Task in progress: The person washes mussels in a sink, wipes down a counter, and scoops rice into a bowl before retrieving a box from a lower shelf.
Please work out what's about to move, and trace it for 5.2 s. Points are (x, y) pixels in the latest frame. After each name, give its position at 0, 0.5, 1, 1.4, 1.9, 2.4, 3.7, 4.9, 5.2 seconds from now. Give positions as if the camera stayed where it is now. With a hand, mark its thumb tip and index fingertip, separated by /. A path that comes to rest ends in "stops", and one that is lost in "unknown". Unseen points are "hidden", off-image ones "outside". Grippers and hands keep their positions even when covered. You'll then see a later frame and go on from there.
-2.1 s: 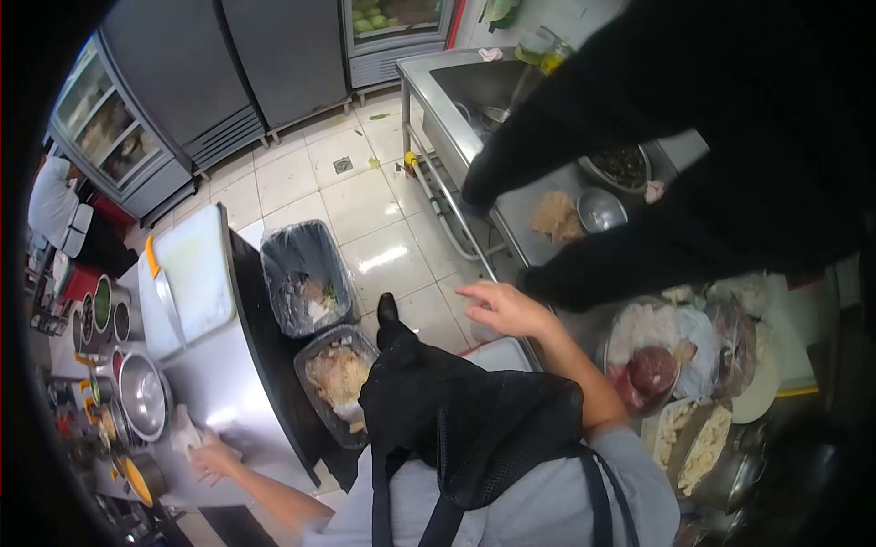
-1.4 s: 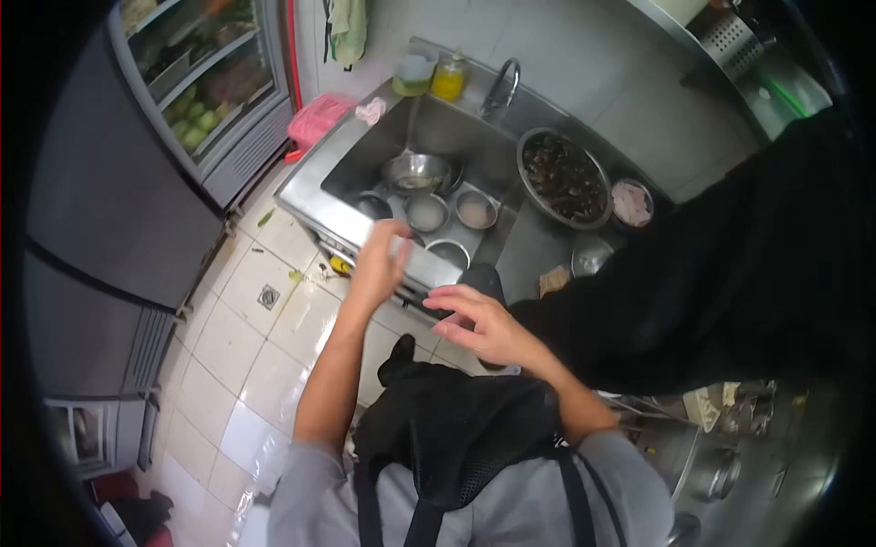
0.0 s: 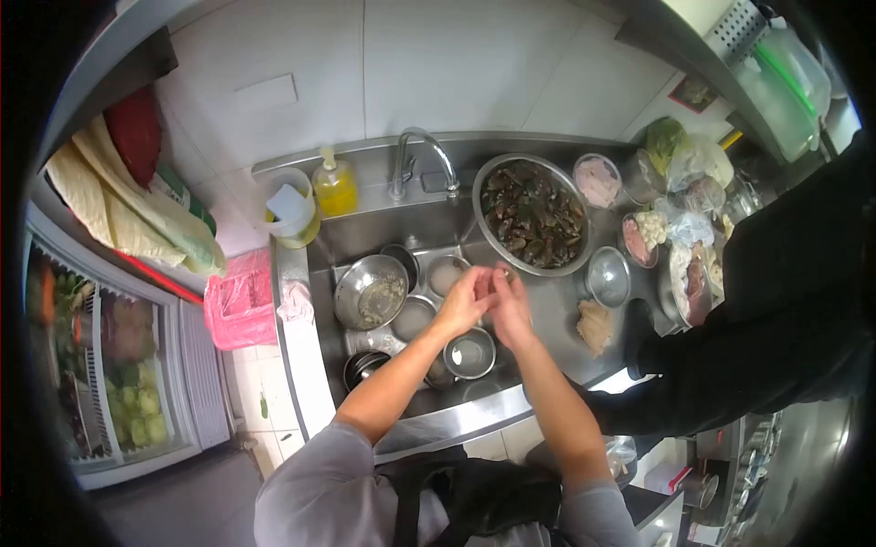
dark mussel: (505, 275) (474, 271) (445, 227) (444, 234) (444, 243) (429, 254) (428, 260) (425, 277) (433, 280)
left hand: (497, 298)/(491, 275) (435, 179)/(412, 155) (427, 204)/(425, 182) (428, 211)/(453, 213) (443, 220)/(448, 227) (428, 233)/(434, 241) (424, 237)/(430, 247) (423, 251)/(424, 258) (434, 254)/(434, 262)
right hand: (502, 272)/(497, 266) (471, 266)/(468, 274) (439, 219)/(441, 228) (449, 206)/(454, 216) (457, 228)/(443, 231) (429, 249)/(422, 255) (428, 260)/(422, 262) (428, 276)/(420, 272) (435, 277)/(429, 280)

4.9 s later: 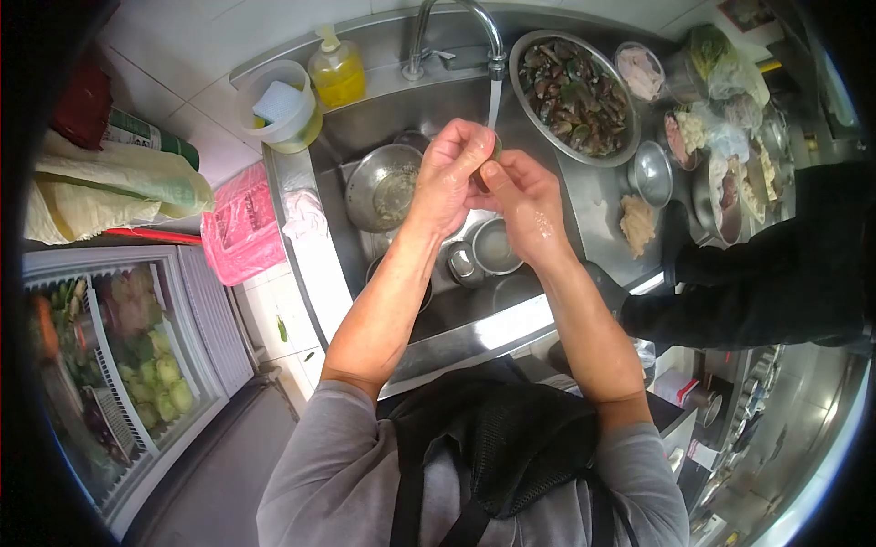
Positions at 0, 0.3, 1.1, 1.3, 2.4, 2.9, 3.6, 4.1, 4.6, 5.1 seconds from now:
dark mussel: (486, 167) (492, 170) (501, 151) (519, 154) hidden hidden hidden hidden hidden hidden
left hand: (484, 133)/(483, 143) (495, 137)/(492, 147) (496, 136)/(495, 136) (481, 145)/(479, 143) (491, 122)/(495, 115) (487, 118)/(492, 115) (457, 64)/(462, 69) (466, 122)/(464, 121) (471, 168)/(470, 165) (530, 135)/(531, 127)
right hand: (489, 165)/(477, 161) (495, 166)/(486, 170) (504, 154)/(499, 155) (524, 142)/(518, 140) (514, 102)/(511, 97) (585, 83)/(599, 81) (481, 81)/(480, 86) (598, 80)/(603, 73) (605, 85)/(606, 84) (555, 116)/(545, 118)

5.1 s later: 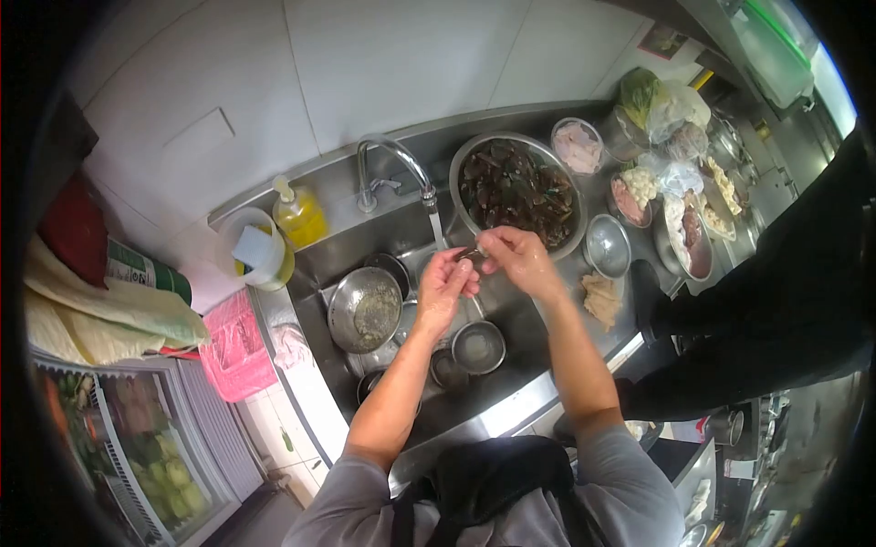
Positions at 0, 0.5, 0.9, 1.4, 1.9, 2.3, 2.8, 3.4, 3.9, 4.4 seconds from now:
dark mussel: (469, 253) (384, 315) (359, 312) (333, 308) (300, 289) (294, 306) (299, 299) (315, 305) (327, 310) (309, 302)
left hand: (467, 262)/(469, 251) (371, 327)/(388, 312) (341, 375)/(345, 372) (296, 398)/(291, 393) (298, 404)/(279, 397) (298, 403)/(281, 396) (295, 403)/(280, 395) (288, 406)/(276, 391) (293, 412)/(280, 394) (297, 415)/(281, 396)
right hand: (484, 241)/(479, 242) (392, 302)/(381, 294) (349, 328)/(351, 321) (329, 299)/(326, 302) (305, 278)/(299, 277) (292, 297)/(294, 300) (303, 286)/(301, 296) (314, 307)/(316, 307) (324, 300)/(325, 314) (311, 284)/(308, 302)

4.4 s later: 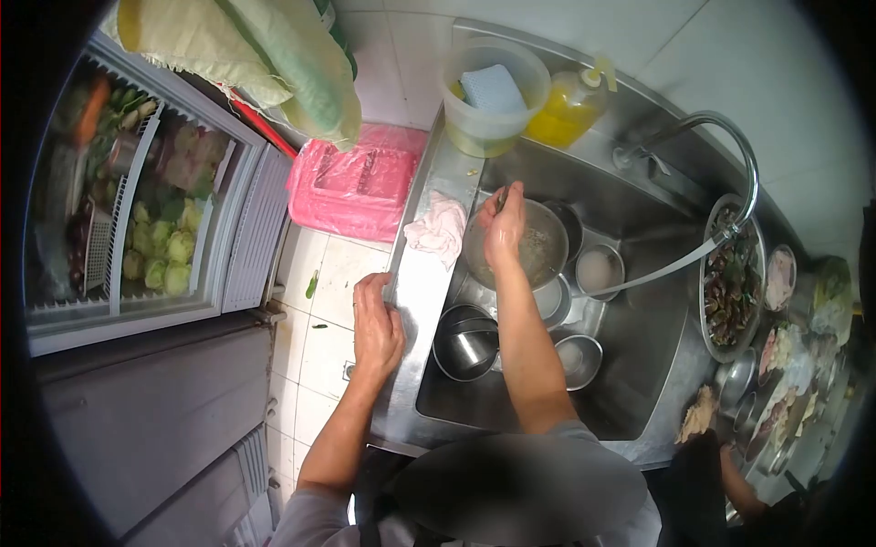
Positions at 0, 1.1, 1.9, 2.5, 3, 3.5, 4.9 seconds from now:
dark mussel: (501, 201) (624, 264) (685, 279) (709, 299) (710, 320) (694, 328) hidden
left hand: (385, 313)/(386, 279) (407, 308)/(405, 283) (694, 263)/(696, 252) (720, 289)/(711, 290) (717, 308)/(711, 301) (700, 315)/(692, 316) (670, 232)/(675, 233)
right hand: (518, 185)/(500, 200) (650, 248)/(617, 264) (699, 267)/(687, 264) (709, 309)/(695, 300) (707, 327)/(697, 312) (685, 336)/(679, 325) (694, 244)/(698, 228)

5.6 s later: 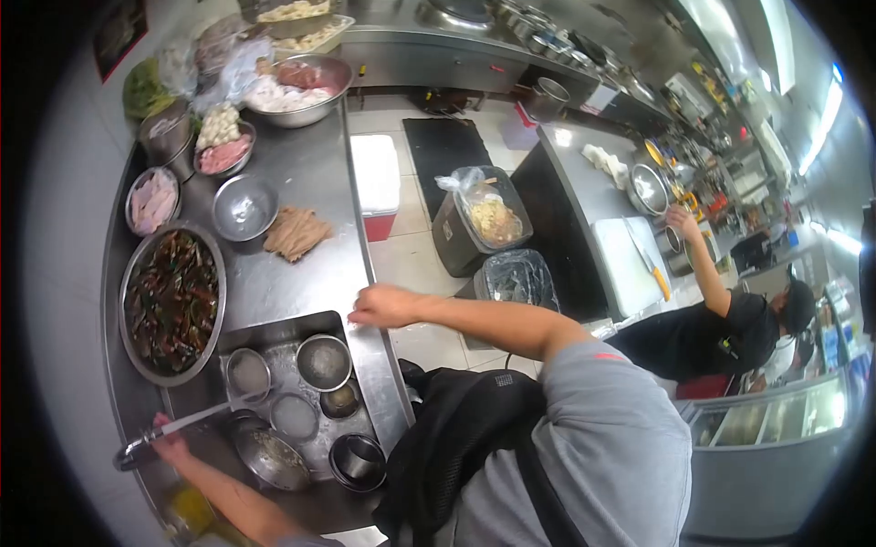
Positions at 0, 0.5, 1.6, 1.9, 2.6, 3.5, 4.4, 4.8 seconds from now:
folded white cloth: (615, 170) (615, 170) (618, 165) (614, 169) (582, 68) (623, 83) (663, 146) (662, 155)
crumpled white cloth: (597, 157) (597, 157) (596, 149) (598, 145) (584, 68) (680, 144) (684, 147) (668, 168)
left hand: (152, 424)/(153, 418) (143, 422)/(141, 421) (455, 28)/(455, 27) (521, 54)/(522, 53) (582, 69)/(583, 73) (617, 84)/(618, 88) (662, 147)/(659, 148) (662, 157)/(659, 157)
right hand: (352, 322)/(367, 318) (542, 315)/(547, 316) (591, 149)/(607, 157) (597, 141)/(610, 156) (587, 70)/(583, 77) (677, 142)/(680, 153) (681, 151)/(682, 153) (670, 174)/(666, 178)

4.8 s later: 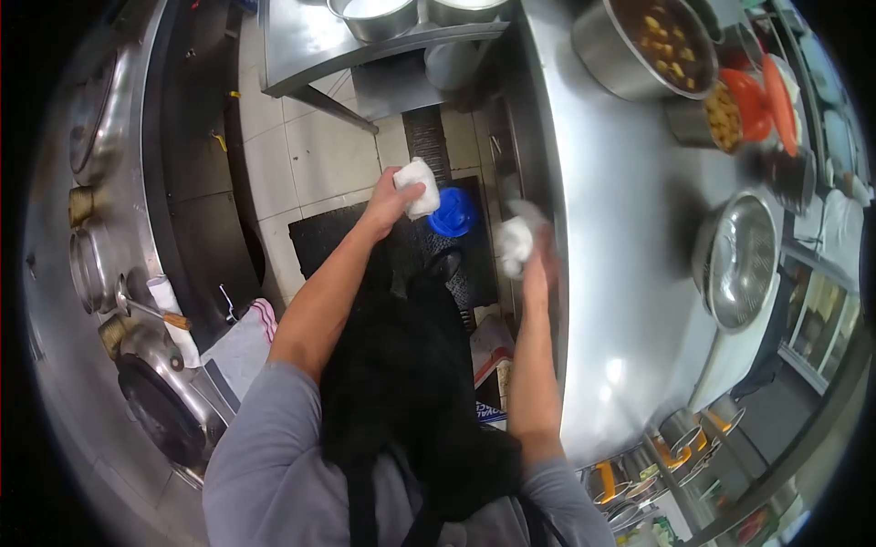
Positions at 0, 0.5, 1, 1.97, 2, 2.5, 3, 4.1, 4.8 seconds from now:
folded white cloth: (418, 187) (446, 166) (521, 109) (290, 374) (285, 389) (249, 456) (252, 462) hidden hidden
crumpled white cloth: (517, 241) (536, 204) (542, 189) (528, 211) (528, 211) hidden hidden hidden hidden
metal ladle with wooden handle: (151, 310) (151, 310) (151, 310) (151, 310) (151, 310) (147, 313) (154, 277) (119, 270) (165, 296)
left hand: (423, 186)/(411, 173) (451, 166)/(441, 154) (526, 118)/(510, 94) (292, 376)/(277, 369) (287, 391)/(273, 387) (249, 458)/(250, 461) (247, 462)/(256, 471) (66, 277)/(71, 279) (110, 306)/(112, 307)
right hand: (542, 232)/(543, 238) (530, 214)/(556, 218) (551, 192)/(573, 200) (443, 202)/(462, 176) (428, 213)/(440, 181) (153, 371)/(141, 362) (132, 316)/(121, 303) (78, 277)/(82, 284) (95, 296)/(88, 291)

